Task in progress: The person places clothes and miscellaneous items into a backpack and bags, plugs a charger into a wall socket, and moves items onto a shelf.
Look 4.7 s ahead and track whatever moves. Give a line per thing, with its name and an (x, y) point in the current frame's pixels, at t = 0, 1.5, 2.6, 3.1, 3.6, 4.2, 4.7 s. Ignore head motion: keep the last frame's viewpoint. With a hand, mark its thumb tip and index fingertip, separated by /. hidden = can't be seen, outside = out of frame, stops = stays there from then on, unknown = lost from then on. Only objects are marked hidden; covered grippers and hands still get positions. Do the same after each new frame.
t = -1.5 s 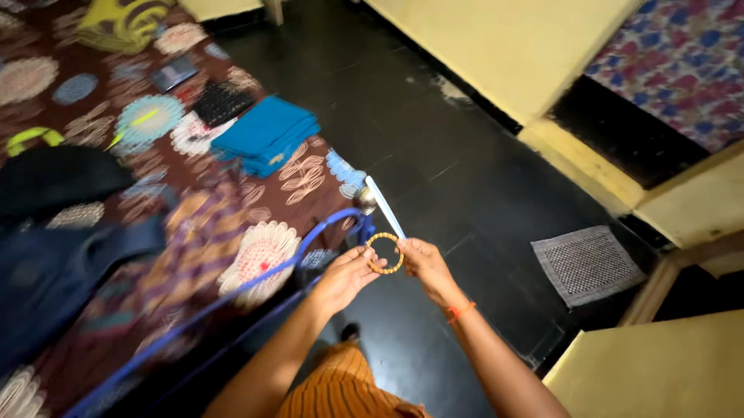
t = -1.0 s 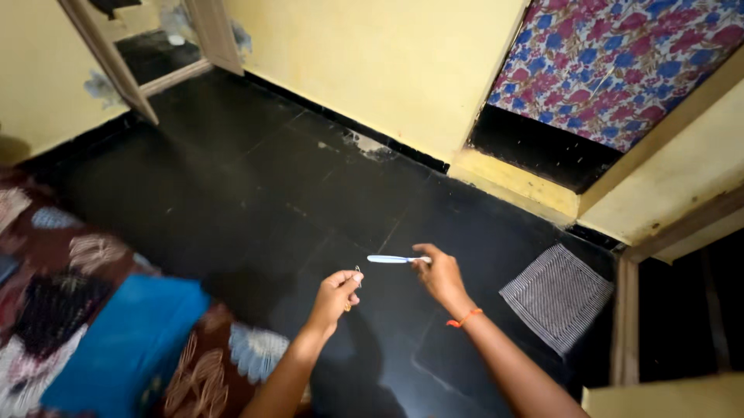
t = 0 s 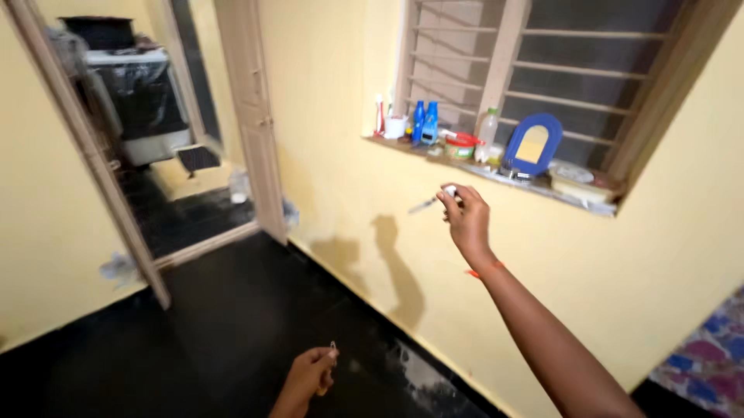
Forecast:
gold bangle: hidden (296, 210) outside outside outside outside outside
small metal pin: (334, 346) (295, 199) outside hidden hidden hidden hidden
left hand: (332, 351)/(335, 361) (296, 198)/(298, 204) outside outside outside outside outside
right hand: (440, 193)/(442, 191) (394, 84)/(394, 82) outside outside outside outside outside

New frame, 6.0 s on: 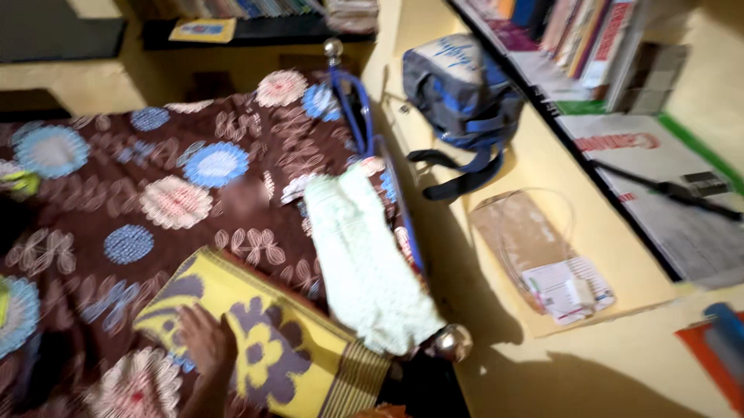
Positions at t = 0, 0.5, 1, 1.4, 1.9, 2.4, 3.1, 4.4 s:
left hand: (229, 312)/(197, 301) outside outside outside outside outside outside outside

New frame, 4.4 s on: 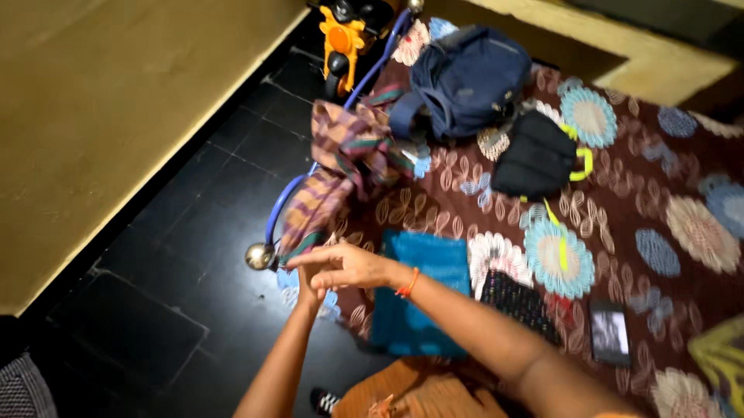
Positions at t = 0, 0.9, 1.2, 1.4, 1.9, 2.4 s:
purple and orange checked cloth: (346, 160) (202, 245) (134, 206) (92, 184) (121, 143) (180, 75)
left hand: (341, 259)/(310, 236) outside outside outside outside (36, 15)/(53, 10)
right hand: (318, 284)/(296, 265) (239, 220)/(237, 225) (188, 109)/(195, 123) (154, 45)/(160, 64) outside outside

